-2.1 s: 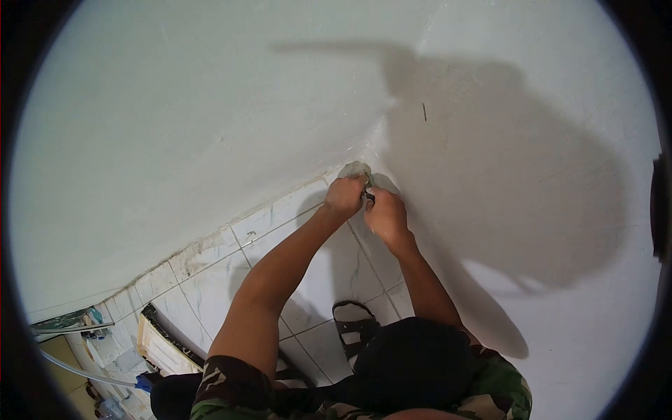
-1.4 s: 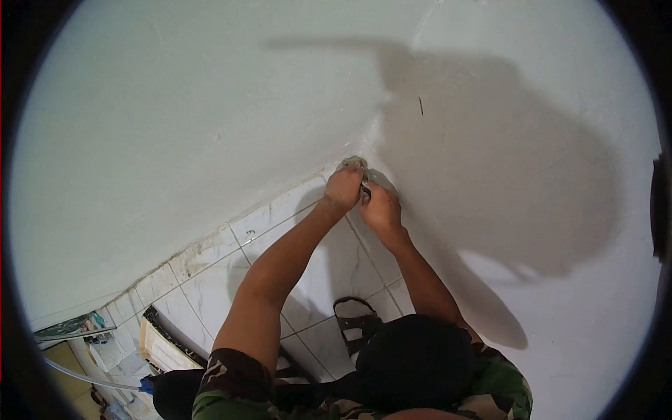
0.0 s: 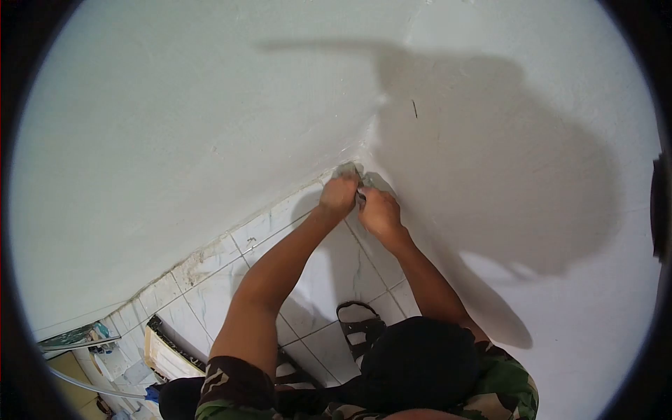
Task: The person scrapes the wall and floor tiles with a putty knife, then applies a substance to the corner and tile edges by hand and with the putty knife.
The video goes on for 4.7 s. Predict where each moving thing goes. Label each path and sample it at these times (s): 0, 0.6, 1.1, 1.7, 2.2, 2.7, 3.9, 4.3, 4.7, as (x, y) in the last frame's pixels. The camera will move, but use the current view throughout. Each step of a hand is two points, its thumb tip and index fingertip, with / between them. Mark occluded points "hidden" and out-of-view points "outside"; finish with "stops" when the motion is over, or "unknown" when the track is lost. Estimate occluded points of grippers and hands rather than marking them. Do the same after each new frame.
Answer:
putty knife with dark handle: (360, 194) (365, 196) (367, 201) (349, 277) (338, 301) stops
left hand: (353, 192)/(353, 183) (356, 191)/(357, 181) (360, 196)/(360, 187) (339, 260)/(345, 247) (325, 289)/(332, 276) (332, 289)/(333, 275) stops
right hand: (365, 203)/(363, 197) (367, 201)/(366, 196) (371, 208)/(368, 201) (363, 260)/(368, 240) (332, 197)/(356, 162) stops

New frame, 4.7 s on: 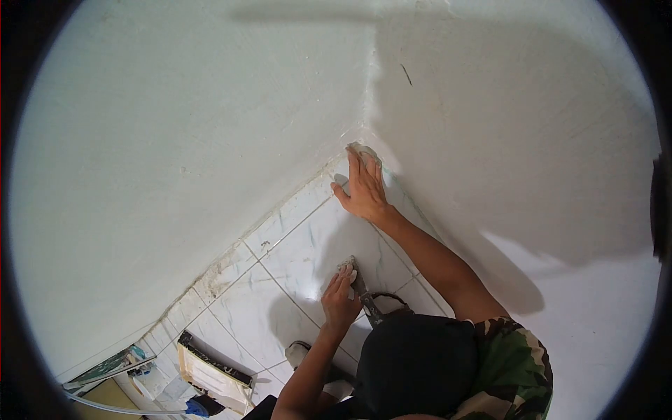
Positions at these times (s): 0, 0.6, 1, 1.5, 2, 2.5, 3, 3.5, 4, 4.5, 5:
right hand: (335, 186)/(354, 149) (304, 233)/(304, 200) (312, 222)/(309, 195) (348, 189)/(355, 170) (333, 188)/(353, 166) (339, 183)/(355, 152) (343, 191)/(366, 156) (347, 202)/(365, 166) (347, 210)/(364, 177) (367, 232)/(389, 200) (386, 256)/(409, 233)

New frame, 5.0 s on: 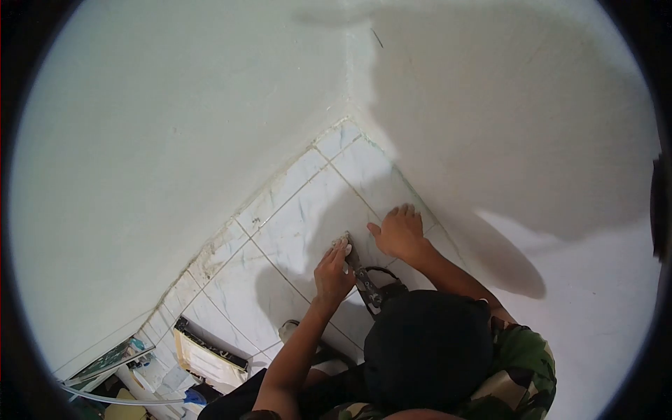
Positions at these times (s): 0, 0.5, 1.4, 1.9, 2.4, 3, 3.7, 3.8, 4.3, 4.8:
putty knife with dark handle: (360, 273) (360, 272) (363, 272) (365, 273) (346, 218) (332, 223) (359, 268) (362, 268) (353, 240) (348, 244)
left hand: (350, 264)/(347, 241) (350, 266)/(346, 242) (351, 265)/(350, 247) (350, 264)/(350, 245) (331, 206)/(333, 191) (325, 215)/(322, 198) (346, 259)/(348, 243) (350, 261)/(349, 244) (342, 228)/(341, 213) (334, 230)/(333, 214)
right hand: (375, 228)/(398, 205) (354, 214)/(358, 183) (306, 228)/(300, 199) (322, 226)/(321, 199) (350, 222)/(351, 238) (339, 185)/(349, 191) (313, 185)/(329, 160) (303, 252)/(299, 236) (358, 245)/(377, 242) (346, 234)/(361, 233)

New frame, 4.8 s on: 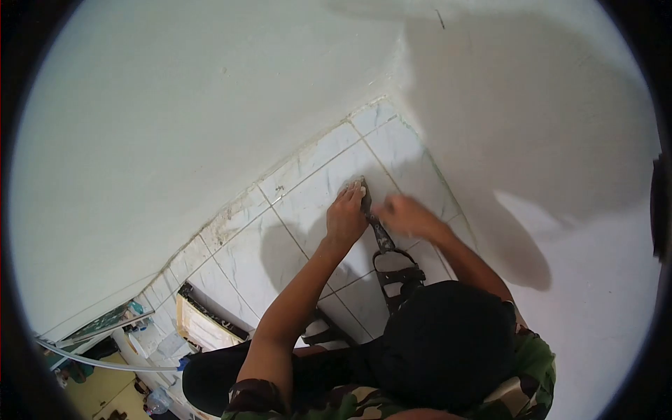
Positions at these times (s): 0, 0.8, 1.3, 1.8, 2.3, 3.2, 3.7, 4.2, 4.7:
putty knife with dark handle: (374, 220) (336, 257) (340, 234) (347, 240) (338, 258) (324, 244) (320, 254) (324, 252) (302, 266)
left hand: (362, 205)/(363, 189) (335, 240)/(333, 220) (332, 224)/(330, 207) (335, 225)/(333, 208) (338, 242)/(339, 226) (329, 220)/(331, 207) (326, 227)/(326, 216) (331, 221)/(330, 210) (306, 234)/(304, 225)
right hand: (375, 210)/(389, 211) (337, 217)/(340, 192) (339, 253)/(352, 266) (339, 248)/(351, 262) (370, 175)/(381, 155) (331, 230)/(322, 198) (317, 214)/(310, 190) (296, 194)/(303, 162) (304, 153)/(335, 128)

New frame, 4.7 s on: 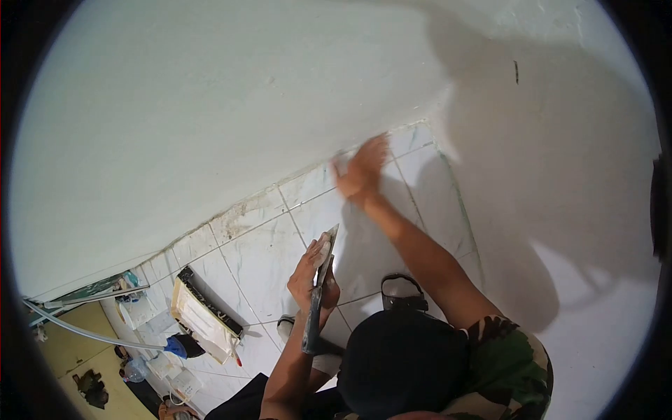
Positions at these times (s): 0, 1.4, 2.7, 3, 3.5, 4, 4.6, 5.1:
putty knife with dark handle: (318, 289) (296, 283) (344, 223) (348, 208) (343, 203) (345, 207) (362, 197) (357, 188)
left hand: (327, 257)/(327, 249) (299, 254)/(300, 241) (339, 217)/(338, 195) (341, 209)/(340, 188) (335, 205)/(335, 183) (338, 207)/(338, 185) (352, 201)/(355, 177) (355, 194)/(354, 171)
right hand: (333, 165)/(369, 143) (292, 219)/(303, 189) (339, 230)/(343, 237) (345, 211)/(348, 218) (336, 205)/(340, 214) (337, 207)/(340, 217) (355, 196)/(358, 207) (350, 193)/(354, 206)

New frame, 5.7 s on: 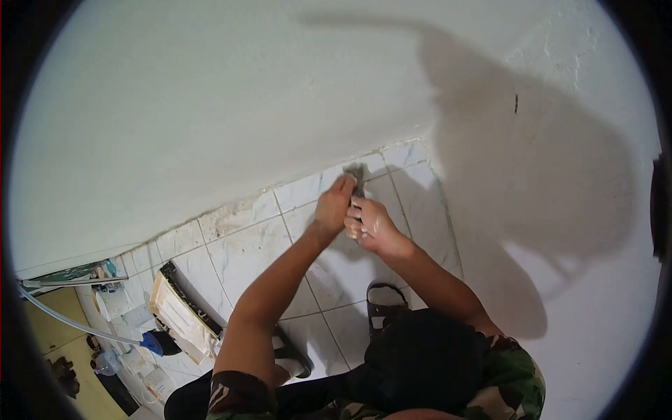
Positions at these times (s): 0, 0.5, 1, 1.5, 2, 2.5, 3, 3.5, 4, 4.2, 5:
putty knife with dark handle: (358, 195) (361, 189) (371, 187) (381, 191) (387, 192) (396, 184) (408, 176) (411, 180) (418, 176) (421, 172) (413, 170)
left hand: (353, 201)/(353, 179) (355, 198)/(357, 175) (361, 192)/(364, 174) (372, 196)/(374, 174) (378, 194)/(379, 175) (388, 193)/(390, 171) (401, 183)/(402, 162) (402, 183)/(405, 165) (408, 180)/(412, 161) stops
right hand: (352, 197)/(355, 205) (358, 192)/(362, 199) (369, 193)/(378, 204) (382, 190)/(390, 200) (388, 189)/(396, 199) (397, 189)/(402, 198) (411, 178)/(417, 187) (413, 177)/(419, 186) (422, 176)/(427, 186) (423, 176)/(429, 185) (410, 174)/(413, 183)

